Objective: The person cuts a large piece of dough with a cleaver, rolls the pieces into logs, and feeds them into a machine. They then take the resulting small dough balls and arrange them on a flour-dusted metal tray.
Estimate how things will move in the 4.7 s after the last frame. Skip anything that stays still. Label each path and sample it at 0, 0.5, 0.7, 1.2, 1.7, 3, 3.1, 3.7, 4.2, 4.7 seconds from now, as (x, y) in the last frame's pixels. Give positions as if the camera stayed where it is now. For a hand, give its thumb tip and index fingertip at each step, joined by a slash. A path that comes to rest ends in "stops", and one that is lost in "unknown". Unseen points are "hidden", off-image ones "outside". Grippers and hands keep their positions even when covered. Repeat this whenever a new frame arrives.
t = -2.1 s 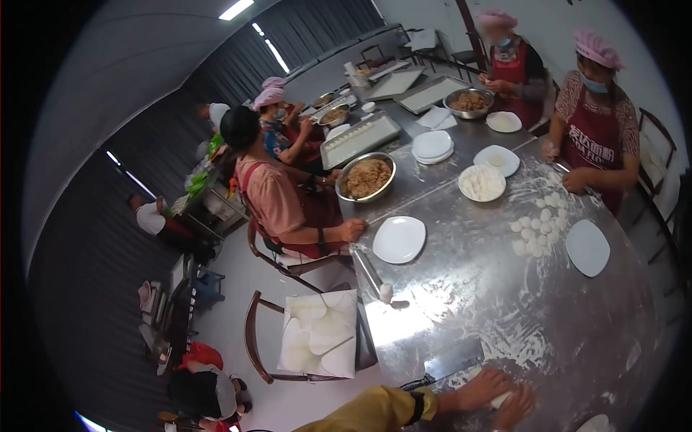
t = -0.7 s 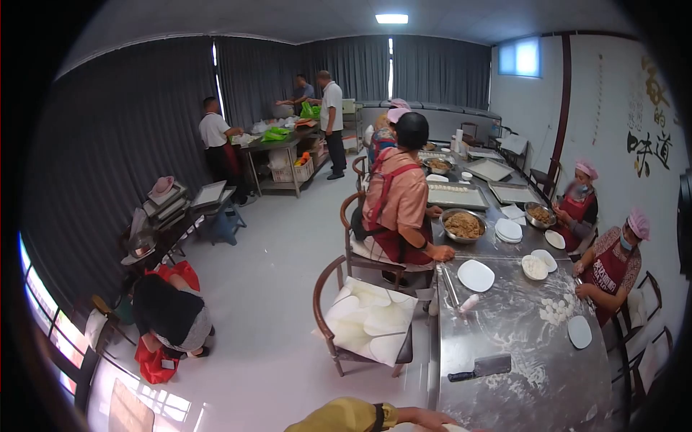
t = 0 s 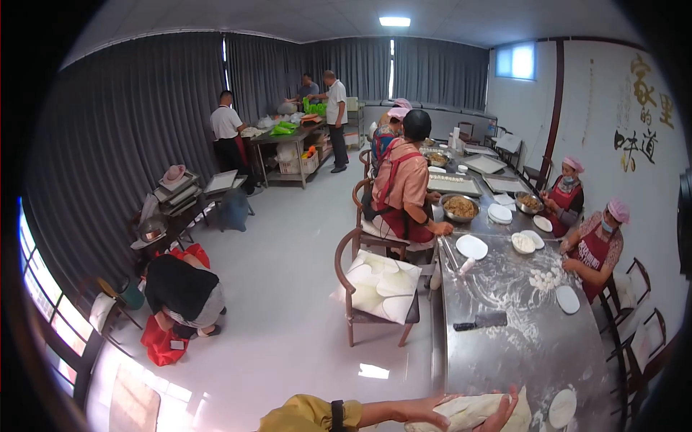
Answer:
long dough log: (463, 414) outside outside hidden hidden outside stops
left hand: (449, 421)/(464, 399) outside outside unknown
right hand: (508, 398)/(509, 390) outside outside unknown

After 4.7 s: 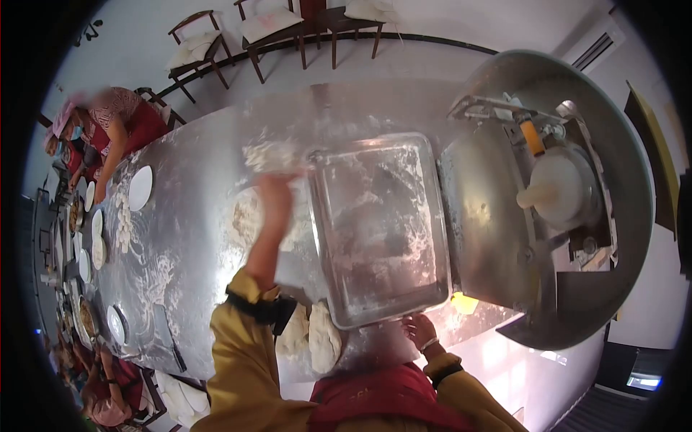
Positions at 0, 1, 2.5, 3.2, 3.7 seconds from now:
long dough log: (323, 337) (323, 337) outside outside outside
left hand: (294, 173)/(290, 162) (264, 285)/(236, 274) outside outside outside
right hand: (414, 315)/(410, 315) (427, 353)/(426, 349) outside outside outside

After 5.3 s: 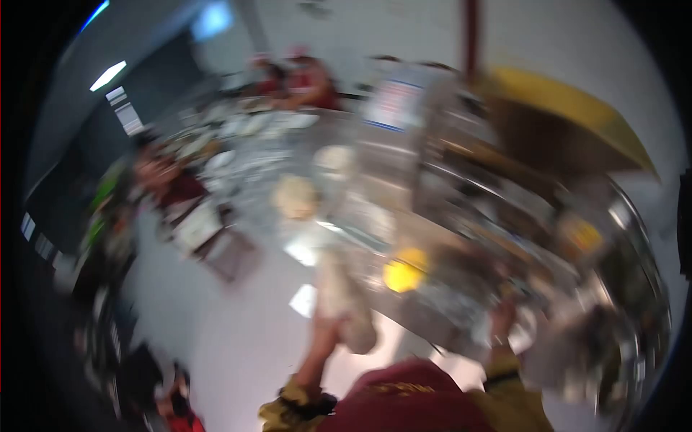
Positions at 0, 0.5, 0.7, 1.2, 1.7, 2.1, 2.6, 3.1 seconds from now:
long dough log: (344, 298) (335, 300) (331, 301) (318, 303) (242, 322) (242, 308) (624, 48) hidden

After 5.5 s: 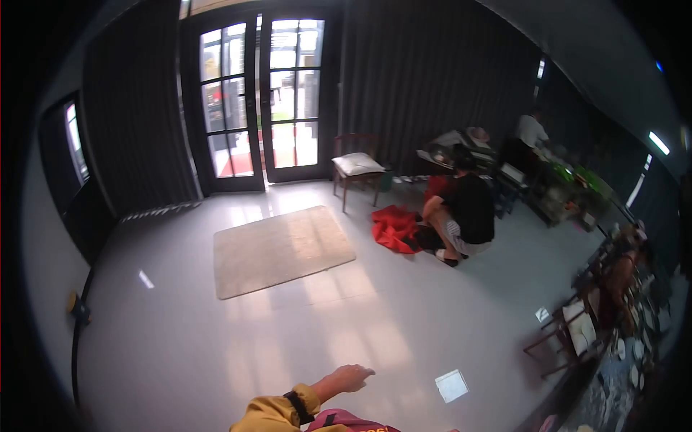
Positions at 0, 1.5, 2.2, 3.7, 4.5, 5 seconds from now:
thin dough strip: hidden hidden hidden (617, 416) (599, 422) (595, 427)
left hand: (364, 382)/(373, 373) (545, 427)/(547, 430) (582, 421)/(581, 427) (613, 416)/(617, 420) (596, 419)/(597, 423) (595, 423)/(589, 426)
right hand: outside/(441, 431) outside unknown

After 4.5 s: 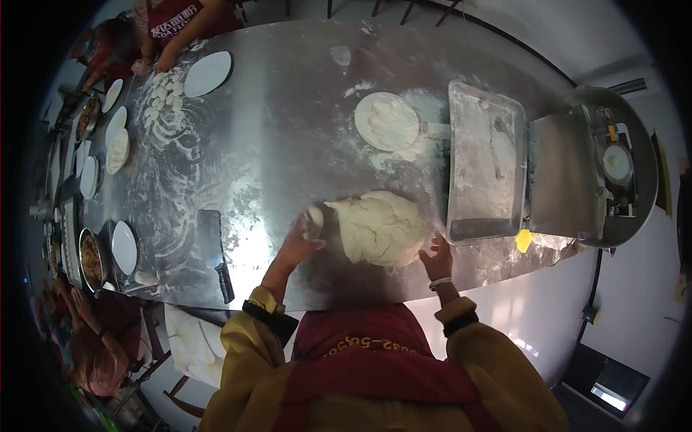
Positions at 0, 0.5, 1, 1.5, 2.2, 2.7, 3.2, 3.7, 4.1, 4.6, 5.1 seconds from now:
large dough lump: (379, 228) (379, 227) (373, 240) (352, 206) (350, 187) (374, 219) (354, 225) (369, 218) (359, 209) (367, 215) (365, 217)
metal cleaver with black handle: (213, 247) (213, 247) (213, 247) (213, 247) (213, 247) (213, 247) (213, 247) (213, 247) (212, 240) (310, 245) (355, 230)
thin dough strip: (314, 221) (322, 213) (319, 203) hidden hidden hidden hidden hidden hidden hidden hidden
left hand: (318, 242)/(302, 210) (345, 252)/(340, 243) (350, 261)/(339, 249) (330, 202)/(321, 185) (327, 164)/(323, 160) (344, 234)/(336, 192) (331, 248)/(328, 208) (338, 245)/(328, 209) (227, 262)/(210, 255) (305, 283)/(301, 272) (350, 257)/(344, 251)
right hand: (419, 253)/(437, 234) (401, 224)/(414, 203) (410, 258)/(419, 236) (369, 221)/(371, 187) (347, 180)/(355, 152) (371, 254)/(365, 234) (363, 249)/(362, 216) (392, 250)/(407, 215) (368, 238)/(372, 198) (394, 194)/(407, 161) (335, 187)/(325, 167)

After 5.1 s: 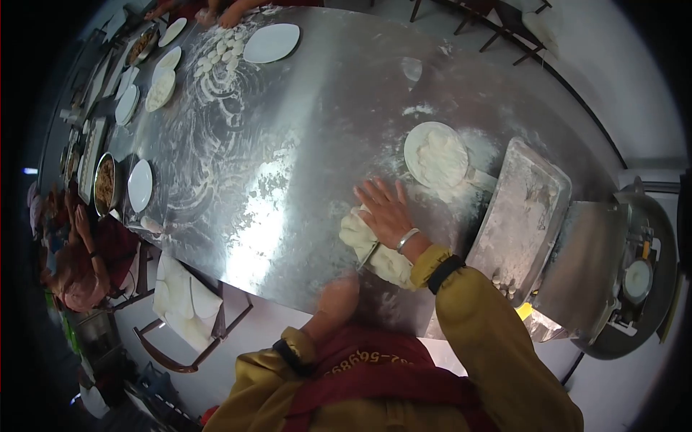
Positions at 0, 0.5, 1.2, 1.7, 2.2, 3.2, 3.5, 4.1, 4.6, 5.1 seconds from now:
large dough lump: (381, 251) (401, 253) (425, 260) stops
metal cleaver with black handle: (368, 256) (373, 237) (315, 251) (221, 241) (219, 232) (341, 218) (285, 261) (235, 227) stops
rounded dough chunk: hidden (365, 218) (365, 218) (351, 223) (322, 217) (327, 207) (327, 207) (346, 208) (344, 230) (406, 199)
small dough wedge: hidden hidden hidden hidden hidden (353, 221) (349, 226) (374, 260) stops
left hand: (354, 282)/(350, 274) (364, 254)/(365, 246) (292, 282)/(293, 272) (238, 274)/(222, 259) (224, 267)/(211, 252) (330, 237)/(328, 230) (270, 301)/(267, 291) (343, 209)/(340, 193) (345, 239)/(344, 211) (401, 198)/(398, 174)
right hand: (362, 212)/(359, 187) (380, 200)/(386, 173) (427, 263)/(450, 227) (350, 227)/(351, 199) (322, 240)/(343, 205) (326, 170)/(325, 150) (341, 229)/(356, 201) (381, 291)/(401, 268) (404, 329)/(418, 313) (437, 349)/(446, 336)

